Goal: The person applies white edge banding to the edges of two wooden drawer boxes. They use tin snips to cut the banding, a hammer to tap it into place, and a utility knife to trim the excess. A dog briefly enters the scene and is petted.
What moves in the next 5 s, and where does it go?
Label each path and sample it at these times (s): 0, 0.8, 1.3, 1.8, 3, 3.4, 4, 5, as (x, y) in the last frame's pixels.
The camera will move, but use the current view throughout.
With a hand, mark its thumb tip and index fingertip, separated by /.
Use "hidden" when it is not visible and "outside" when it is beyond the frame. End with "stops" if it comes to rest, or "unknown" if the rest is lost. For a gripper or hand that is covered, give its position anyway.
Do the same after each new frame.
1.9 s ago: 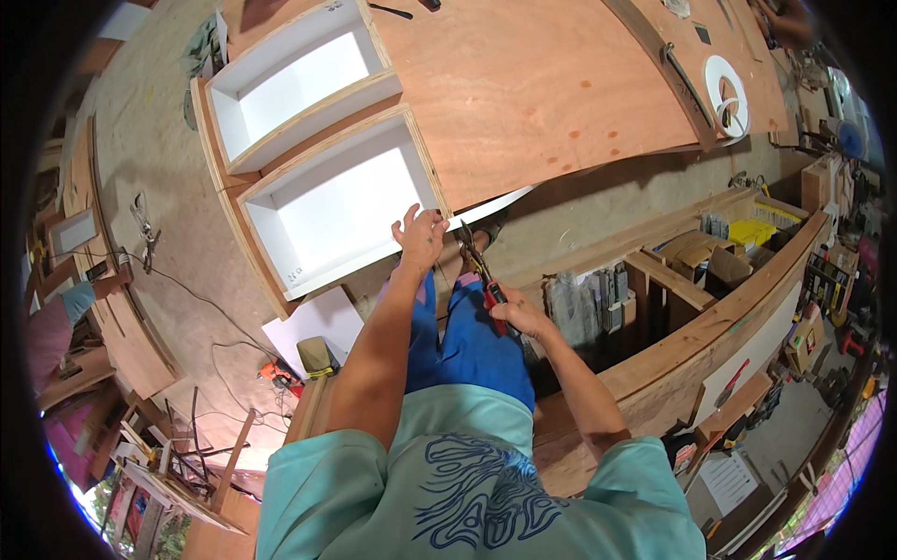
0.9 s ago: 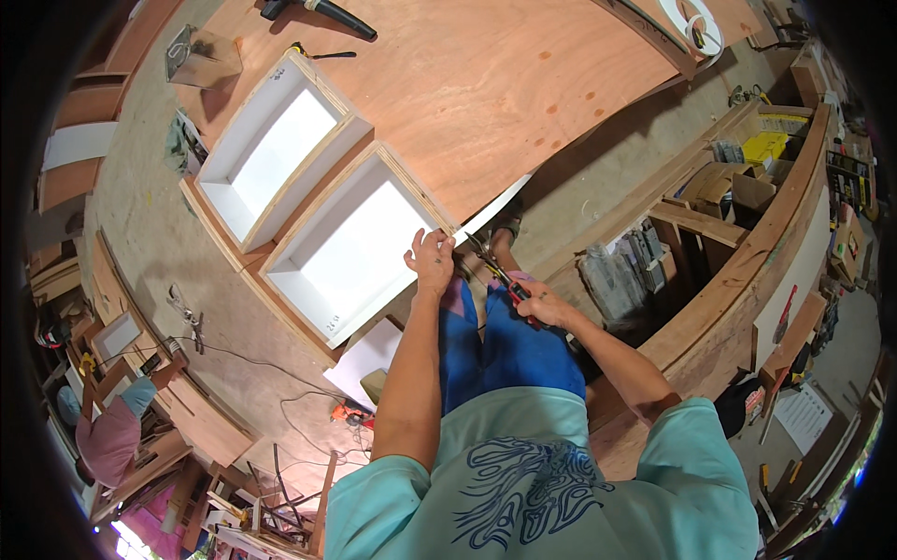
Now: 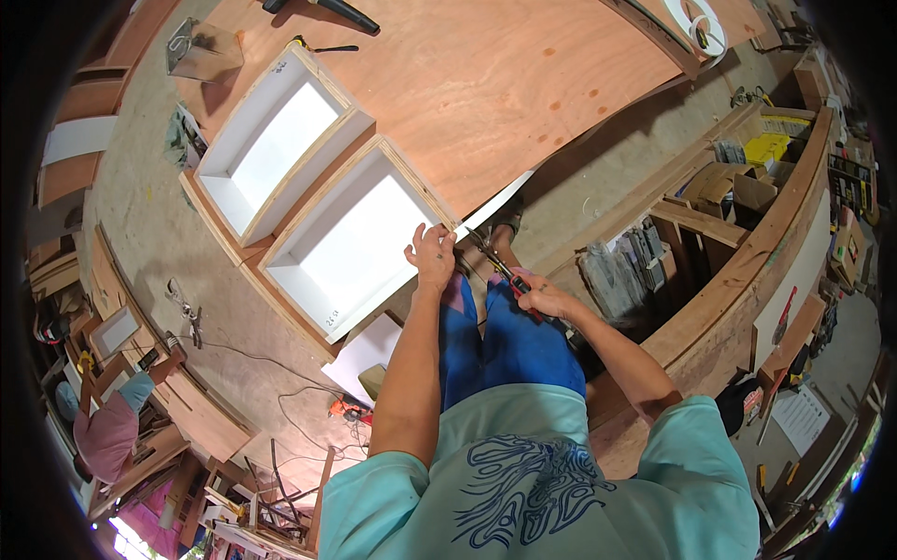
red and black tin snips: (502, 266) (500, 268) (499, 268) (495, 267) (541, 94) (499, 80) (508, 90) (586, 321)
long white edge banding strip with roll: (498, 200) (498, 199) (497, 199) (504, 198) (497, 206) (496, 213) (502, 211) (592, 213)
left hand: (454, 237)/(447, 235) (451, 237)/(445, 235) (451, 238)/(445, 236) (451, 238)/(445, 235) (451, 243)/(446, 241) (451, 249)/(447, 248) (456, 248)/(451, 244) (499, 242)/(496, 254)
right hand: (521, 306)/(506, 284) (520, 307)/(504, 278) (517, 304)/(502, 279) (514, 308)/(509, 275) (522, 134)/(531, 132) (487, 114)/(497, 104) (517, 135)/(517, 119) (625, 373)/(588, 360)

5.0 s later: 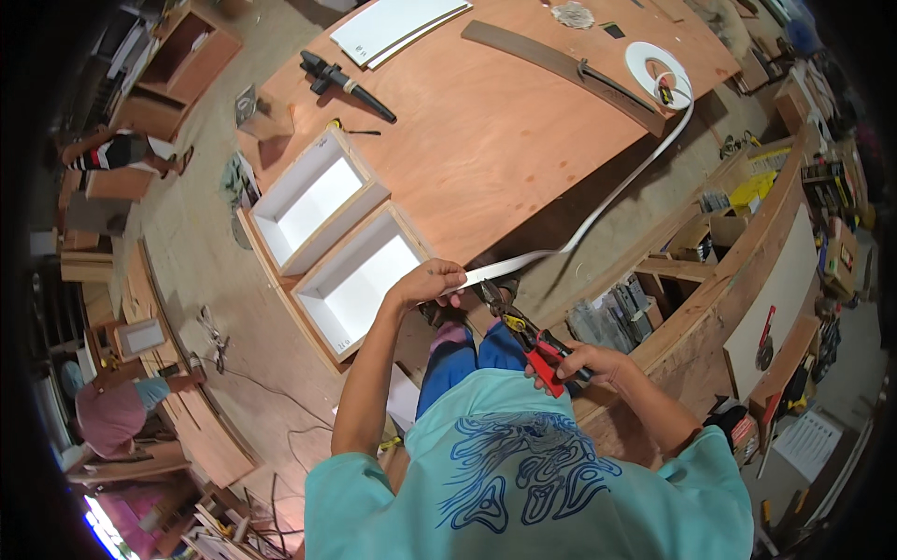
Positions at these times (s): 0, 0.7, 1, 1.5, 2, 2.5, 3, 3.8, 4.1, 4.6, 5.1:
red and black tin snips: (527, 333) (532, 345) (531, 340) (526, 341) (513, 343) (507, 342) (505, 346) (498, 352) (496, 351) (544, 358) (582, 273)
long white edge banding strip with roll: (540, 255) (548, 239) (557, 248) (553, 262) (536, 258) (532, 251) (528, 256) (520, 257) (524, 260) (540, 259) (599, 226)
left hand: (465, 277)/(465, 288) (482, 262)/(478, 272) (489, 270)/(483, 281) (483, 279)/(477, 289) (467, 290)/(464, 297) (455, 313)/(485, 299) (454, 323)/(482, 305) (454, 335)/(479, 311) (450, 335)/(475, 311) (444, 324)/(472, 302) (485, 346)/(515, 335)
right hand: (562, 376)/(534, 370) (552, 398)/(525, 383) (550, 393)/(524, 379) (544, 392)/(523, 380) (534, 394)/(522, 381) (539, 395)/(532, 380) (539, 396)/(527, 379) (536, 399)/(518, 375) (536, 397)/(516, 373) (581, 396)/(560, 385) (564, 273)/(564, 274)

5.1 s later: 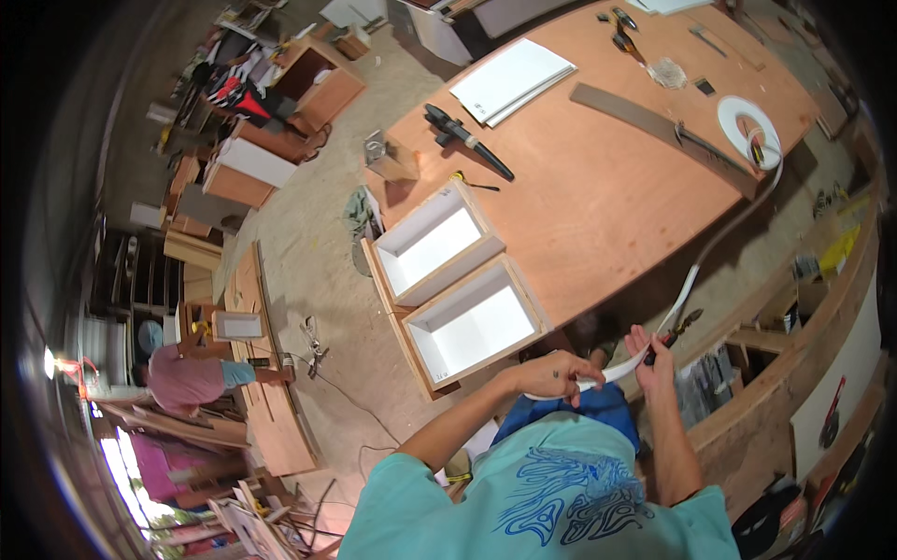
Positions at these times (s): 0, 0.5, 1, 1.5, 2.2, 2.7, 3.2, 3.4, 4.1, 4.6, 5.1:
red and black tin snips: (670, 337) (693, 285) (635, 309) (643, 332) (621, 354) (649, 338) (633, 301) (612, 296) (645, 310) (629, 326) (660, 318)
long white edge banding strip with roll: (685, 291) (639, 301) (709, 284) (680, 321) (671, 327) (691, 317) (702, 266) (695, 274) (706, 266) (694, 272) (641, 319)
short white edge banding piece: (561, 393) (474, 385) (476, 381) (486, 404) (489, 409) (481, 412) (491, 377) (540, 373) (570, 369) (548, 387) (557, 389)
left hand: (569, 392)/(597, 387) (488, 373)/(496, 346) (486, 352)/(498, 323) (485, 350)/(498, 334) (475, 348)/(490, 320) (477, 353)/(474, 312) (521, 355)/(541, 340) (553, 329)/(573, 320) (563, 394)/(570, 367) (535, 413)/(537, 407) (541, 416)/(534, 414)
right hand: (653, 336)/(654, 337) (667, 286)/(677, 288) (645, 281)/(639, 270) (617, 325)/(620, 329) (598, 347)/(604, 353) (619, 334)/(629, 335) (576, 358)/(587, 338) (564, 360)/(578, 335) (584, 370)/(618, 323) (570, 393)/(599, 344) (606, 361)/(624, 330)

